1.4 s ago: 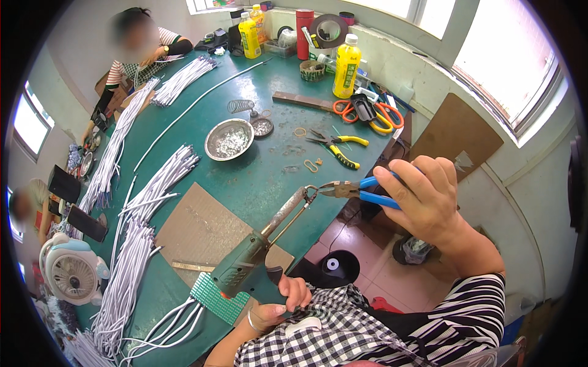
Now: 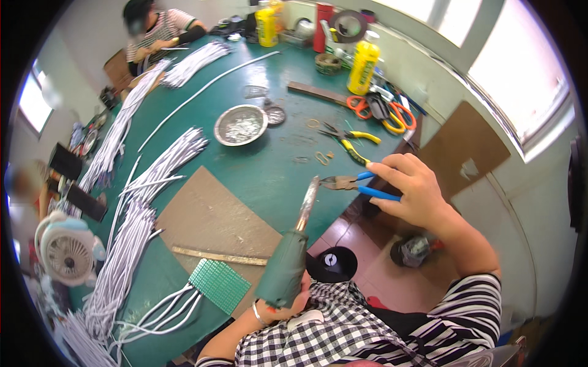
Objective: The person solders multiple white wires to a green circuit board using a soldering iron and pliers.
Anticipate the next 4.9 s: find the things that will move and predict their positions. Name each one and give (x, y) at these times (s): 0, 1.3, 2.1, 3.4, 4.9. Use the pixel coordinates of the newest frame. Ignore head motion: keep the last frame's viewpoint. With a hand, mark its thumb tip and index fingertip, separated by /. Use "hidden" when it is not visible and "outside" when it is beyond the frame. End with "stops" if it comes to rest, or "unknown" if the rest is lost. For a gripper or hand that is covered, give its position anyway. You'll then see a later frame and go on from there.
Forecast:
green soldering gun: (288, 257) (306, 243) (347, 223) (307, 273) (320, 291)
blue-handled pliers: (358, 184) (327, 156) stops
left hand: (312, 295)/(306, 284) (304, 289)/(279, 273) (181, 268)/(173, 259) (216, 313)/(211, 307) (213, 310)/(210, 303)
right hand: (379, 198)/(373, 167) (401, 231)/(395, 217) (330, 251)/(320, 220) (301, 301)/(291, 288) (311, 310)/(305, 296)

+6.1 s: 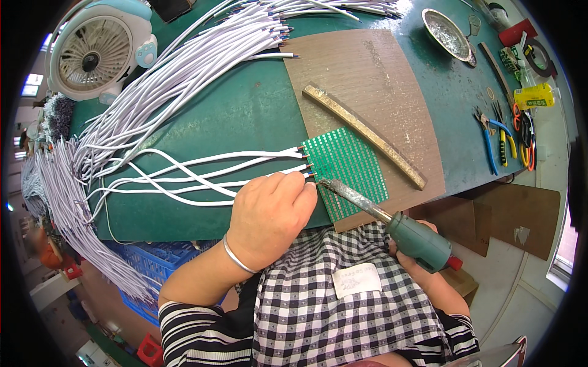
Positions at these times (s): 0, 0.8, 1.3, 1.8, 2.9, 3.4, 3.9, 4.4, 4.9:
green soldering gun: (412, 237) (416, 240) (417, 233) (429, 230) (529, 151) (504, 187) (450, 224) (442, 235) (429, 242)
right hand: (385, 251)/(409, 224) (391, 255)/(402, 232) (395, 254)/(396, 235) (397, 250)/(399, 233) (517, 165)/(515, 143) (491, 205)/(489, 173) (439, 248)/(427, 214) (428, 255)/(408, 230) (408, 258)/(397, 246)

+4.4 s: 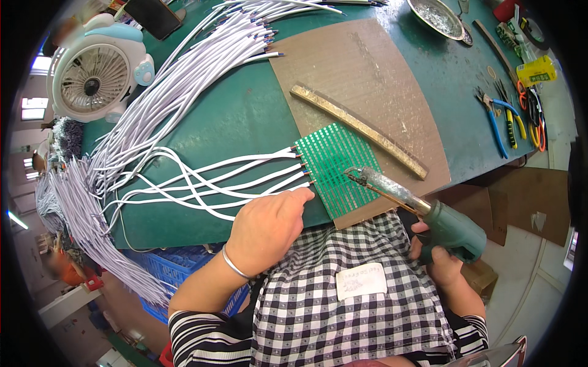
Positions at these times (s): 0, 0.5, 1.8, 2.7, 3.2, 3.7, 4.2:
green soldering gun: (450, 228) (437, 235) (417, 242) (417, 243) (431, 239) (429, 236) (419, 142)
right hand: (435, 250)/(415, 224) (416, 253)/(406, 241) (397, 256)/(398, 242) (400, 252)/(395, 238) (405, 252)/(404, 240) (405, 250)/(408, 229) (412, 191)/(397, 160)

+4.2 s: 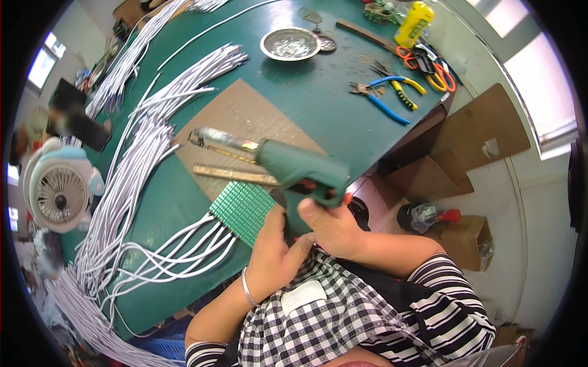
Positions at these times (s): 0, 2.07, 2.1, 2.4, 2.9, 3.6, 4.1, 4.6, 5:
green soldering gun: (289, 165) (205, 242) (205, 243) (204, 248) (196, 240) (280, 148) (386, 141) (390, 170) (370, 209)
blue-handled pliers: (371, 91) (340, 175) (340, 174) (344, 178) (336, 171) (362, 99) stops
left hand: (315, 241)/(298, 202) (226, 301)/(241, 281) (226, 301)/(241, 281) (229, 304)/(242, 284) (220, 299)/(237, 280) (300, 218)/(268, 180) (270, 212)/(264, 188) (154, 155)/(150, 154) (260, 281)/(264, 270)
right hand: (295, 204)/(284, 186) (375, 191)/(334, 188) (375, 192)/(335, 189) (372, 197)/(369, 212) (366, 197)/(340, 205) (340, 279)/(319, 259) (370, 181)/(361, 148) (378, 206)/(368, 176) (361, 244)/(342, 216)

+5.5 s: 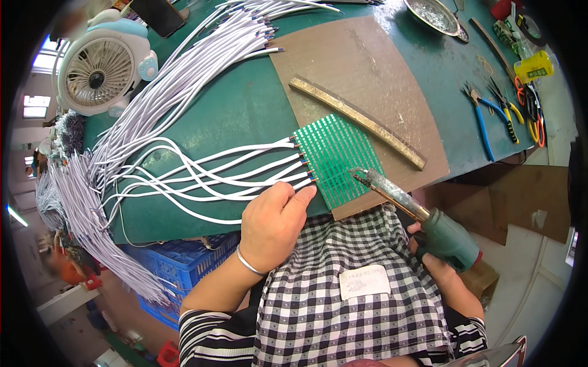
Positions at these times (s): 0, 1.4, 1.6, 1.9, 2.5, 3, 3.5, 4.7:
green soldering gun: (445, 234) (425, 240) (425, 241) (444, 219) (448, 163) (437, 155) (436, 159) (414, 246)
white wire: (210, 220) hidden (212, 209) (210, 210) (210, 211) (206, 213) (204, 209) (204, 206)
right hand: (421, 256)/(413, 227) (399, 249)/(406, 232) (403, 246)/(408, 235) (424, 241)/(412, 223) (439, 198)/(420, 159) (430, 194)/(413, 152) (428, 197)/(408, 160) (395, 259)/(400, 237)

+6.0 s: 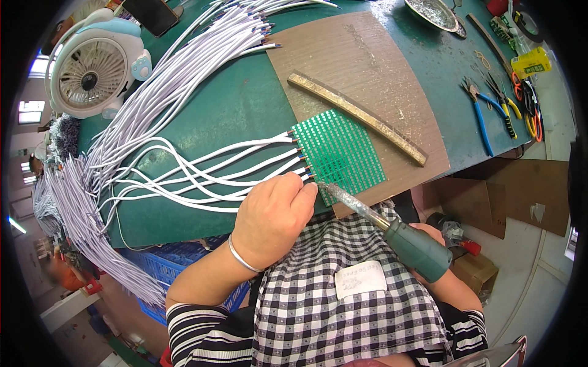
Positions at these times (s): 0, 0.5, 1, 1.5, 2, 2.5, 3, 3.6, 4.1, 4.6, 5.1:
green soldering gun: (412, 246) (411, 246) (410, 248) (417, 251) (411, 248) (411, 247) (413, 249) (465, 166) (456, 145) (433, 129) (452, 139)
white wire: (204, 208) (204, 209) (205, 208) (204, 208) (205, 208) (205, 208) (205, 208) (190, 206) (201, 208) (203, 208) (228, 209)
right hand: (389, 256)/(401, 228) (392, 247)/(400, 228) (387, 253)/(393, 234) (389, 259)/(390, 238) (389, 255)/(395, 232) (391, 249)/(393, 235) (390, 258)/(396, 235) (469, 188)/(442, 163) (462, 162)/(433, 146) (448, 154)/(411, 133) (457, 165)/(429, 139)

